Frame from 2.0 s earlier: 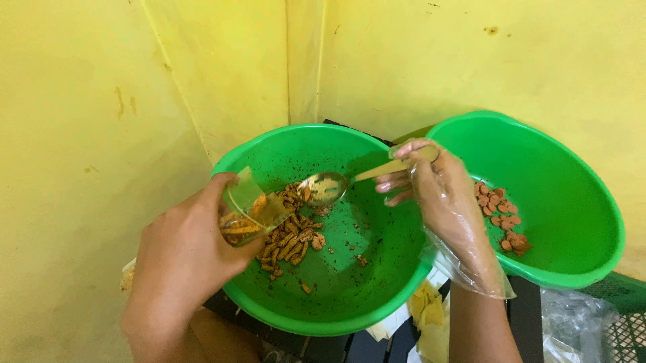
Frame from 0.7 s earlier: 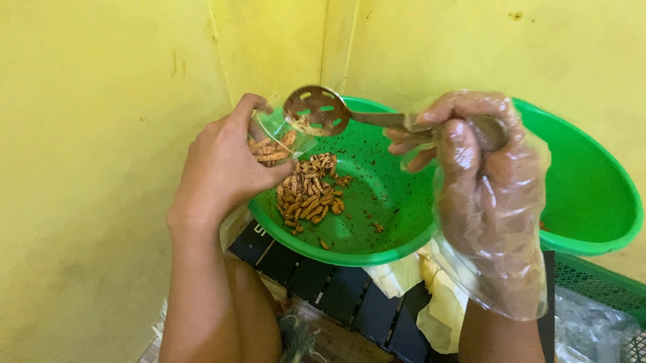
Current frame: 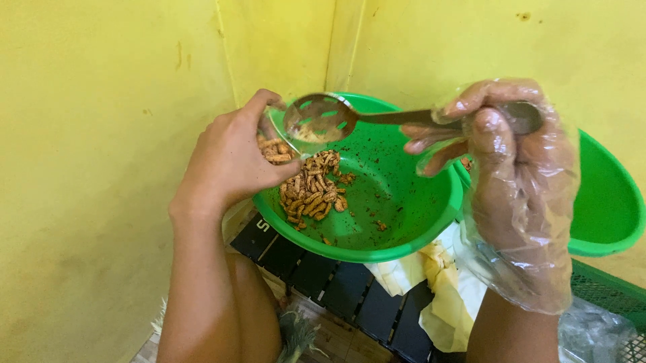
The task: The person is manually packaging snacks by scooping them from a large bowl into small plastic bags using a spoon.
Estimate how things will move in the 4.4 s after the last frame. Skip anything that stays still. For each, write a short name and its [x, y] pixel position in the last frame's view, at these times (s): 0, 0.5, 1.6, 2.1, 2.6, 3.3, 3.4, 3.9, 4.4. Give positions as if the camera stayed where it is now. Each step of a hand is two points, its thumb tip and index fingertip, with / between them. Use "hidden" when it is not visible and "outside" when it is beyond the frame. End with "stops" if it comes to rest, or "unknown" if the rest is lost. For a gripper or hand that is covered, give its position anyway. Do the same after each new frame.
slotted metal spoon: [394, 118] [420, 102] [379, 150] [420, 105] [385, 108] [379, 128] [380, 126] [377, 131] [432, 124]
clear plastic bag of snacks: [278, 143] [274, 139] [281, 143] [284, 146] [281, 143] [291, 156] [290, 154] [282, 158] [264, 145]
left hand: [298, 165]/[284, 112] [289, 160]/[276, 114] [295, 167]/[279, 121] [297, 170]/[276, 127] [301, 168]/[273, 124] [298, 184]/[288, 136] [303, 182]/[288, 132] [297, 183]/[299, 137] [290, 160]/[279, 114]
right hand: [483, 108]/[467, 109] [517, 70]/[502, 79] [420, 129]/[407, 130] [499, 98]/[477, 83] [459, 109]/[449, 99] [437, 105]/[420, 110] [437, 104]/[426, 109] [446, 121]/[431, 118] [503, 92]/[484, 93]

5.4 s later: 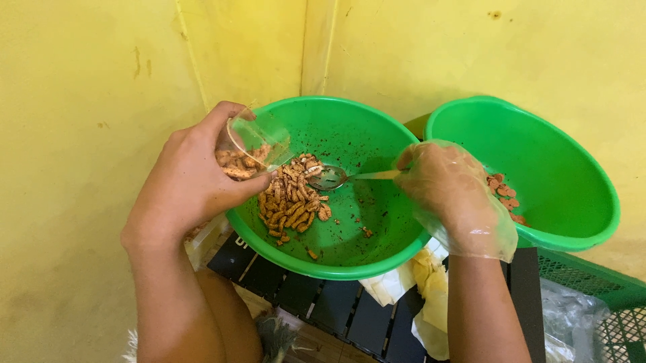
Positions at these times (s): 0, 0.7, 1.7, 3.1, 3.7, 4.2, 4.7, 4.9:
slotted metal spoon: [368, 175] [316, 158] stops
clear plastic bag of snacks: [244, 158] [297, 126] [355, 199] [341, 171] [330, 175] [330, 190] [329, 203] [326, 201]
crumpled orange-stained tissue: [428, 268] [428, 268] [428, 268] [428, 268] [424, 264] [412, 137] [358, 160] [366, 153]
left hand: [267, 178]/[256, 123] [328, 149]/[304, 74] [361, 193]/[360, 169] [349, 202]/[351, 166] [332, 203]/[342, 177] [328, 221]/[342, 186] [323, 236]/[361, 173] [326, 232]/[350, 187]
right hand: [408, 180]/[399, 170] [405, 121]/[401, 101] [377, 185]/[378, 155] [495, 214]/[507, 237] [435, 251]/[424, 242] [434, 130]/[433, 116] [347, 173]/[350, 161] [352, 176]/[355, 128]

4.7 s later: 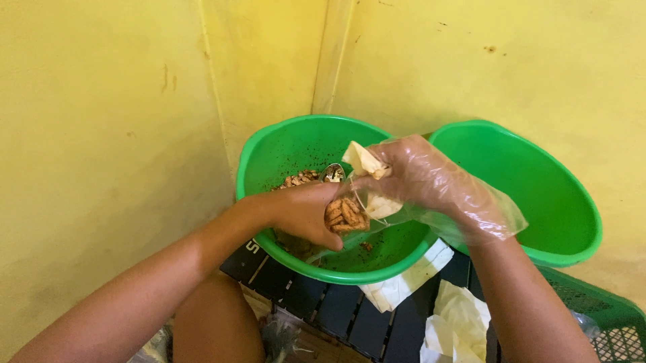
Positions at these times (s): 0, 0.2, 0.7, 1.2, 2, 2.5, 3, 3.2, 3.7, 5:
crumpled orange-stained tissue: [371, 176] [380, 171] [377, 186] [365, 185] [369, 188] [382, 188] [395, 201] [410, 194] [402, 191] [458, 169]
left hand: [338, 243]/[372, 187] [341, 239]/[361, 199] [340, 241]/[359, 190] [356, 223]/[359, 177] [359, 221]/[361, 177] [366, 218]/[374, 185] [371, 215]/[378, 188] [368, 215]/[369, 197] [363, 220]/[375, 185] [358, 203]/[360, 183]
right hand: [360, 187]/[364, 177] [366, 190]/[369, 147] [390, 190]/[388, 183] [376, 187]/[359, 185] [375, 188]/[361, 199] [403, 201]/[398, 199] [414, 217]/[416, 215] [430, 211]/[438, 214] [419, 204]/[396, 201] [465, 182]/[441, 183]

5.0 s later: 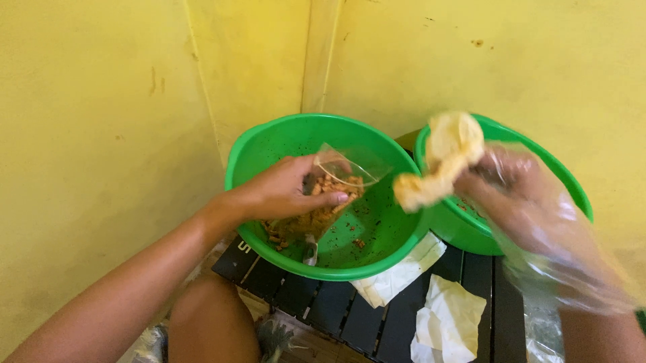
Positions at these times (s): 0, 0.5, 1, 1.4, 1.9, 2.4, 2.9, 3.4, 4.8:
clear plastic bag of snacks: [328, 200] [325, 194] [338, 211] [325, 212] [325, 213] [333, 212] [339, 214] [341, 214] [333, 214]
crumpled orange-stained tissue: [442, 161] [420, 266] stops
left hand: [346, 199]/[348, 178] [339, 187]/[332, 170] [351, 203]/[352, 191] [324, 189]/[324, 179] [317, 180]/[317, 171] [316, 180]/[317, 174] [333, 184]/[333, 179] [338, 186]/[338, 181] [339, 189]/[338, 180]
right hand: [449, 174]/[427, 177] [437, 275]/[412, 252] [373, 212]/[381, 160] [346, 188]/[351, 183] [351, 189]/[352, 188] [353, 185]/[353, 182] [353, 189]/[354, 188] [358, 190]/[356, 191] [361, 188]/[362, 188]

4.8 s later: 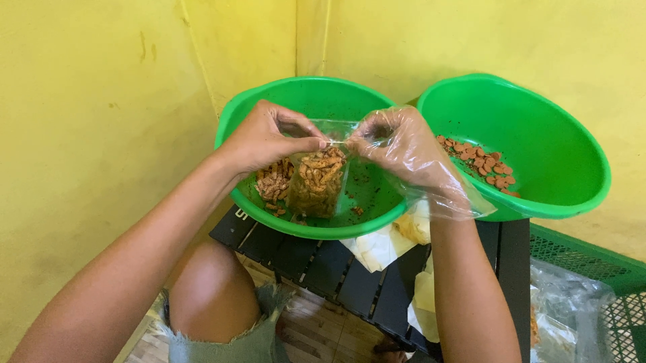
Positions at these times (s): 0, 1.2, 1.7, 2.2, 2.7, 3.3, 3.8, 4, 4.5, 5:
clear plastic bag of snacks: [320, 173] [331, 147] [333, 138] [374, 113] [345, 128] [350, 109] [356, 112] [355, 119] [400, 133] [584, 178]
left hand: [327, 148]/[326, 139] [345, 145]/[343, 130] [339, 120]/[331, 133] [305, 77]/[248, 83] [327, 119]/[293, 85] [307, 96]/[303, 97] [317, 106]/[309, 102] [314, 116]/[304, 112] [354, 129]/[341, 125] [517, 163]/[493, 151]
right hand: [348, 144]/[350, 145] [348, 102]/[351, 105] [325, 132]/[333, 135] [359, 113]/[373, 108] [360, 107]/[366, 111] [381, 92]/[381, 107] [390, 107]/[409, 105] [393, 118]/[405, 112] [458, 135]/[457, 121] outside

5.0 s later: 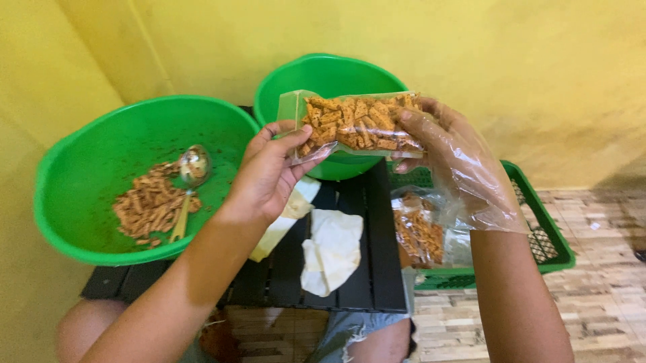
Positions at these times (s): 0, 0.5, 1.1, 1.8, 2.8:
clear plastic bag of snacks: [353, 124] [453, 148] [473, 196] [432, 220] [419, 214]
left hand: [309, 128]/[297, 124] [413, 153]/[397, 149] [445, 201]/[429, 177] [435, 208]/[437, 191] [332, 291]/[326, 244]
right hand: [398, 114]/[397, 109] [502, 142]/[500, 136] [502, 192]/[499, 200] [429, 235]/[439, 238] [434, 236]/[429, 224]

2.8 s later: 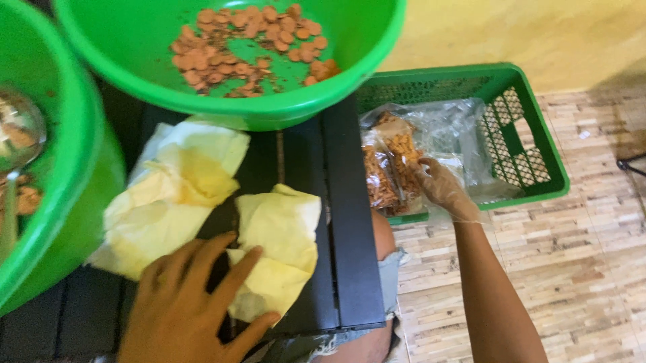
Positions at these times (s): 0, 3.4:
clear plastic bag of snacks: [399, 149] [420, 193]
right hand: [417, 177]/[411, 161] [427, 197]/[450, 167]

